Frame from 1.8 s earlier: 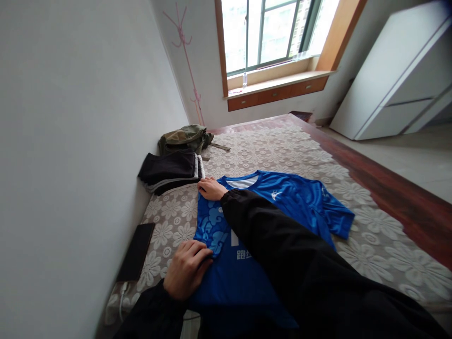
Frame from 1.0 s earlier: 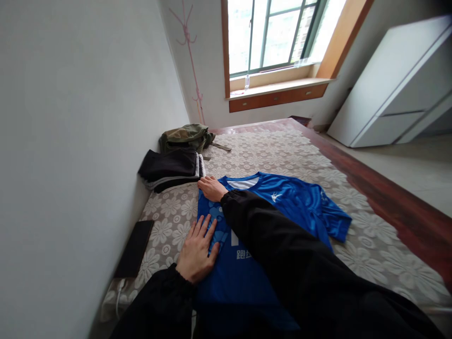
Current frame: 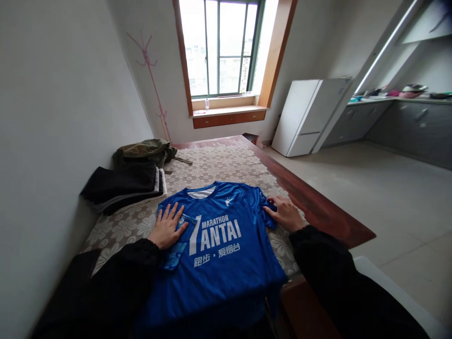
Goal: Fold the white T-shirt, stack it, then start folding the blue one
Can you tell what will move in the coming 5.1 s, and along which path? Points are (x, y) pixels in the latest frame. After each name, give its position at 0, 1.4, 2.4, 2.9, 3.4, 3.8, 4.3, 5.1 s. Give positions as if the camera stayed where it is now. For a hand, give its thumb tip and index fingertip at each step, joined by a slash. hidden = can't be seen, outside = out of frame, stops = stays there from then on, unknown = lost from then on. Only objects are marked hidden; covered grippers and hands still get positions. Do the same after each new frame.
left hand: (186, 224)/(184, 208) (253, 226)/(251, 215) (249, 222)/(245, 220) stops
right hand: (266, 207)/(268, 203) (266, 228)/(264, 215) (268, 302)/(274, 297) (317, 300)/(321, 301) (311, 289)/(309, 287) (315, 279)/(322, 281) (303, 254)/(307, 251) (279, 223)/(280, 227)

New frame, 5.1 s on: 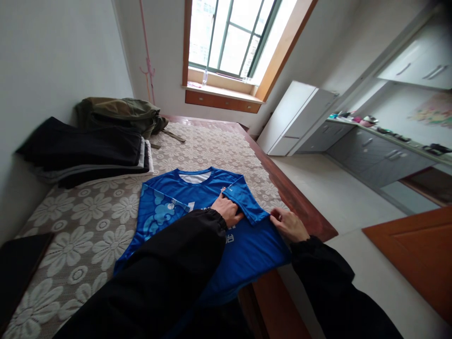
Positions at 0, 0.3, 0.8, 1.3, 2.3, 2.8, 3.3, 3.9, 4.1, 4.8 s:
left hand: (246, 215)/(240, 209) (248, 216)/(241, 208) (249, 207)/(236, 210) (240, 196)/(236, 202) (239, 200)/(235, 209) (238, 201)/(236, 209) (239, 194)/(233, 184) (253, 226)/(258, 219) (256, 236)/(263, 223) (235, 215)/(230, 210)
right hand: (271, 217)/(271, 220) (274, 213)/(271, 214) (242, 177)/(238, 171) (245, 181)/(242, 172) (240, 184)/(237, 174) (236, 185)/(235, 174) (233, 189)/(234, 174) (267, 208)/(260, 199) (270, 217)/(263, 204) (229, 199)/(227, 185)

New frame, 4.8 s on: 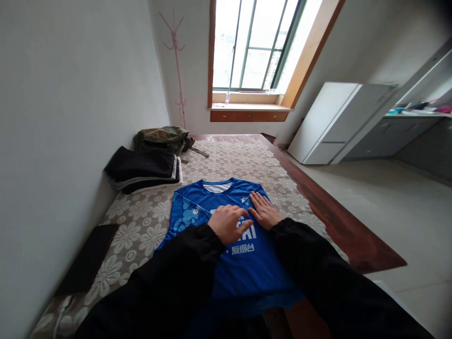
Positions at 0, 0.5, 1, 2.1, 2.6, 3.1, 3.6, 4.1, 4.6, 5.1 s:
left hand: (251, 222)/(247, 218) (200, 215)/(188, 200) (202, 211)/(183, 197) (205, 212)/(182, 197) stops
right hand: (250, 209)/(248, 195) (249, 212)/(247, 198) (244, 203)/(252, 190) (241, 206)/(254, 191) stops

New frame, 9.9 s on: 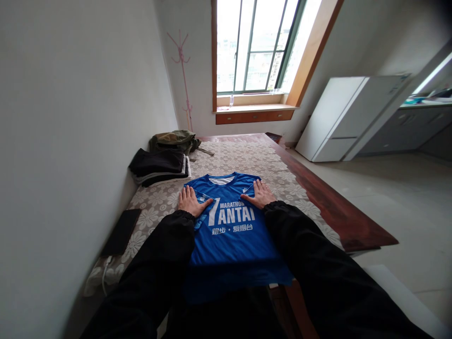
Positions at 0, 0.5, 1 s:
left hand: (211, 199)/(190, 187) (212, 200)/(191, 187) (136, 220)/(125, 210)

